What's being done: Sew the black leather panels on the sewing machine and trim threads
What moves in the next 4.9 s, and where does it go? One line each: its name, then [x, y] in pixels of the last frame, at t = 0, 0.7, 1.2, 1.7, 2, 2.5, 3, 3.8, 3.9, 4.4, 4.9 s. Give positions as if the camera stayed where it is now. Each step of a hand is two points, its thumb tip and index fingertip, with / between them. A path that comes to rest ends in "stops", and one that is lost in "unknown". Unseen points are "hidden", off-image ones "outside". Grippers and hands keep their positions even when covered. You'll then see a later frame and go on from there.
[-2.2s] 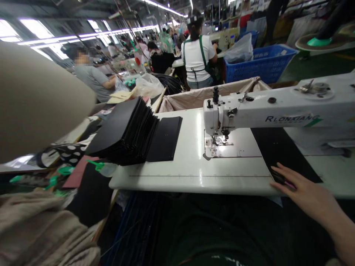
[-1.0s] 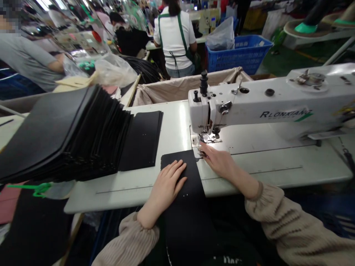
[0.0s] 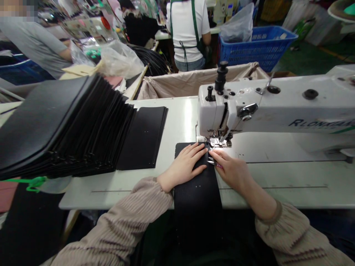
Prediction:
black leather panel with beige backing: [195, 196] [198, 191] [197, 185] [195, 177] [195, 167] [194, 151] [191, 137] [190, 122] stops

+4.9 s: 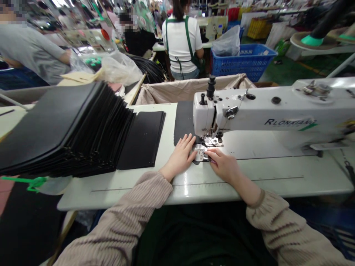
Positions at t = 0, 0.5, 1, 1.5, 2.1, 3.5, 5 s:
black leather panel with beige backing: [185, 123] [169, 184] [200, 188] [201, 188] [205, 188] [212, 261] hidden
pink thread snips: [209, 159] [249, 179] [277, 200] [263, 201] [256, 199] [296, 209] [298, 133]
left hand: [197, 151]/[197, 138] [173, 208]/[178, 185] [239, 208]/[241, 188] [252, 199]/[254, 191] [253, 193]/[253, 195] [122, 249]/[134, 225] unknown
right hand: [212, 160]/[205, 152] [243, 179]/[236, 171] [272, 201]/[267, 198] [262, 207]/[262, 207] [256, 202]/[258, 206] [277, 210]/[275, 202] [281, 140]/[294, 122]

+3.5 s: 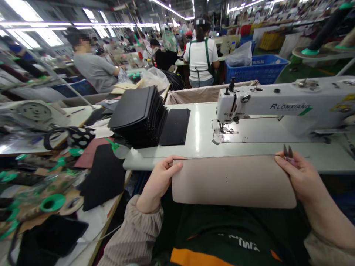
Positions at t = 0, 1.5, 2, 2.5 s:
black leather panel with beige backing: [232, 181] hidden outside hidden
pink thread snips: [289, 156] [289, 109] hidden hidden
right hand: [276, 158]/[276, 157] [278, 114]/[287, 103] unknown

